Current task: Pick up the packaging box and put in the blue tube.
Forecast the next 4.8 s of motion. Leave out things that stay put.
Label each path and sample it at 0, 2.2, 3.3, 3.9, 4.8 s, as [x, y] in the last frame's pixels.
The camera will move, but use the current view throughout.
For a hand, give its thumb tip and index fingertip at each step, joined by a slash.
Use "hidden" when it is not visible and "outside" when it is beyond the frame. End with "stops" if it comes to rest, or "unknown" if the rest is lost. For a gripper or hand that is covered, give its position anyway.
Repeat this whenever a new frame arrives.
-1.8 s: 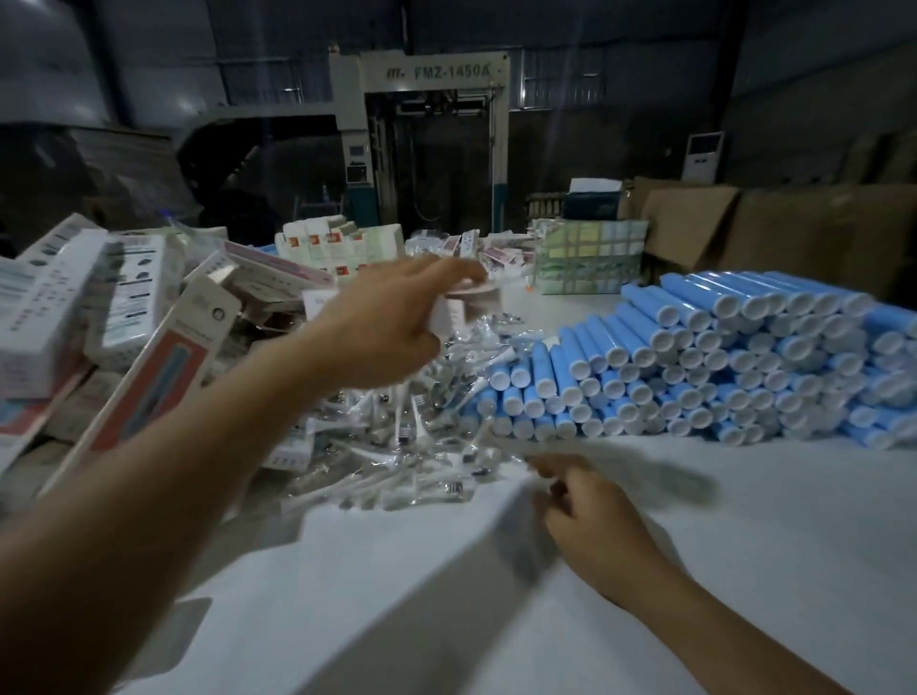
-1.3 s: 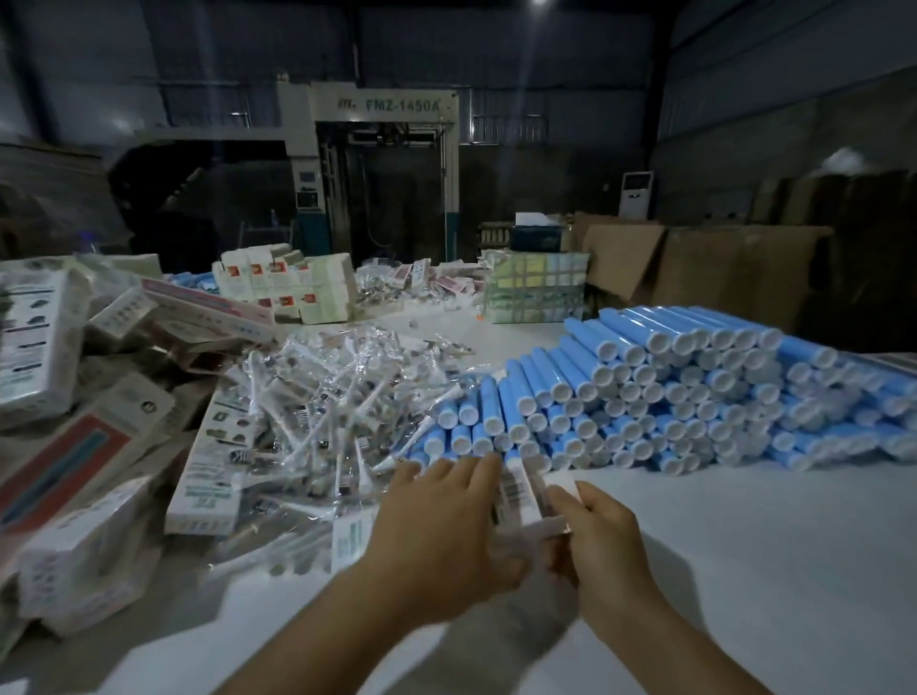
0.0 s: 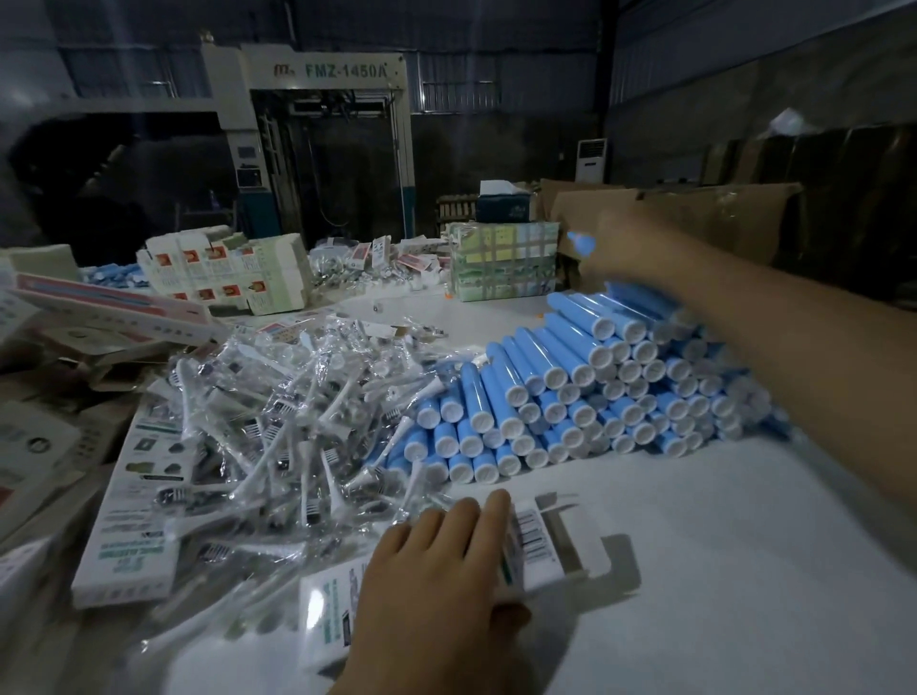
white and pink toothbrush box: [444, 576] hidden [446, 570] [424, 560] [421, 574]

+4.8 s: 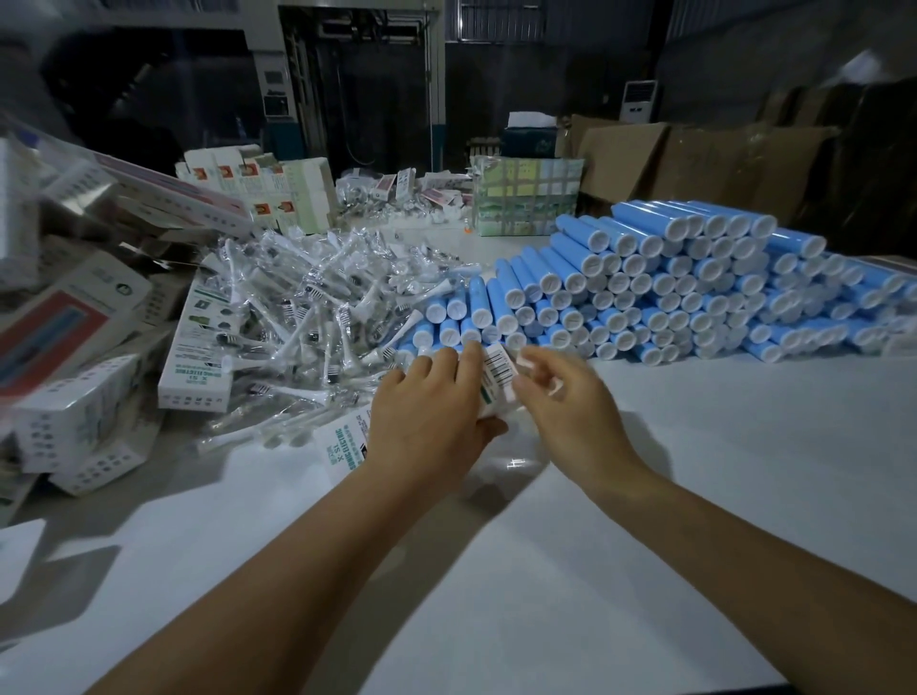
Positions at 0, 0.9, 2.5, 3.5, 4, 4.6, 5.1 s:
white and pink toothbrush box: [418, 408] [433, 412] [423, 401] [432, 399] [426, 329] hidden hidden
left hand: [510, 409]/[471, 321] [520, 404]/[479, 344] [505, 407]/[459, 330] unknown
right hand: [516, 365]/[519, 334] [509, 370]/[517, 328] [518, 374]/[521, 368] [507, 422]/[498, 340] [441, 417]/[473, 295] unknown

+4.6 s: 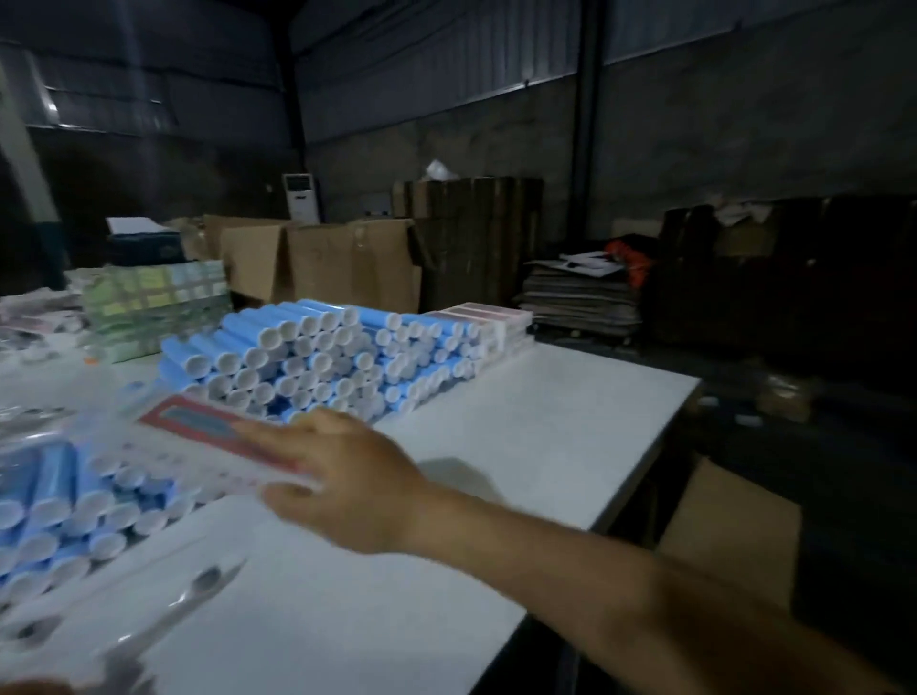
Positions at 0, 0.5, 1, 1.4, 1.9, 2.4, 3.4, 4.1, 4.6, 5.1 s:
blue tube: hidden hidden hidden hidden hidden hidden hidden hidden [173, 275] [188, 477]

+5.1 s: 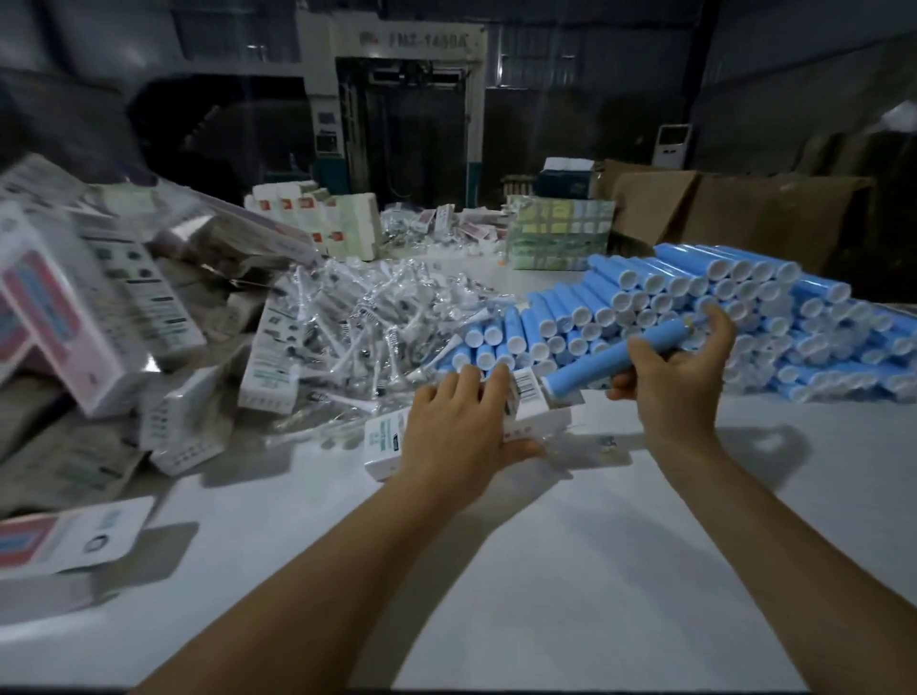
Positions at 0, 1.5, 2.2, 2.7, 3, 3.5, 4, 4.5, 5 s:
left hand: [544, 447]/[495, 365] [548, 420]/[488, 354] [540, 400]/[474, 353] [552, 431]/[496, 358] [540, 427]/[496, 356] [551, 420]/[500, 352] [548, 425]/[493, 373] [557, 428]/[501, 374] [555, 415]/[497, 374]
right hand: [638, 340]/[705, 302] [552, 346]/[544, 344] [536, 379]/[537, 367] [552, 392]/[543, 349] [554, 394]/[532, 368] [532, 394]/[519, 376] [553, 379]/[517, 382] [553, 402]/[527, 378] [543, 392]/[545, 355]

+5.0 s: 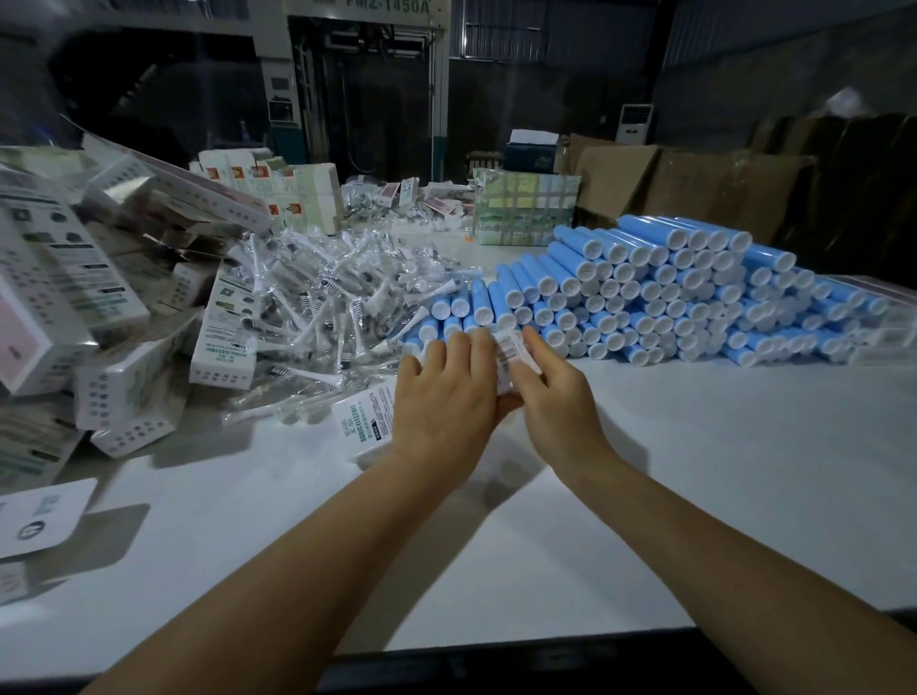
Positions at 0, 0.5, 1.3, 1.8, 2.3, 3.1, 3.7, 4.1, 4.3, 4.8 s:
white and pink toothbrush box: [430, 397] [420, 402] [424, 281] [415, 364] hidden hidden outside stops
left hand: [524, 380]/[466, 343] [516, 383]/[461, 328] [468, 280]/[418, 259] [359, 308]/[402, 325] unknown
right hand: [513, 359]/[515, 323] [511, 363]/[519, 372] [507, 360]/[502, 324] [430, 398]/[445, 327] unknown

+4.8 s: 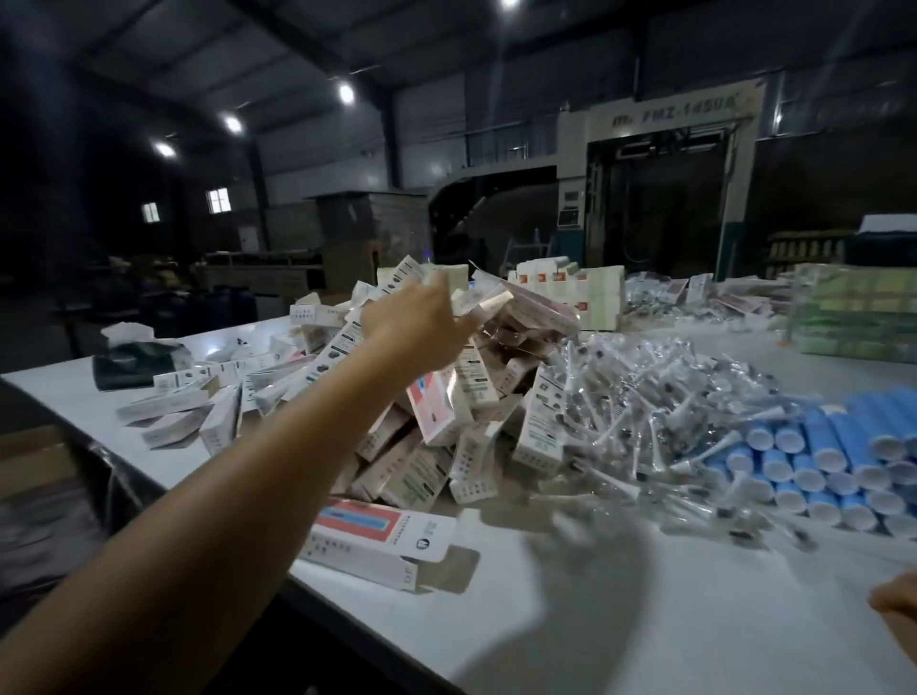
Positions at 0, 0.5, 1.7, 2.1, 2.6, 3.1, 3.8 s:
white and pink toothbrush box: [430, 384] hidden [841, 583] [824, 579] [855, 580] [861, 586] [818, 545]

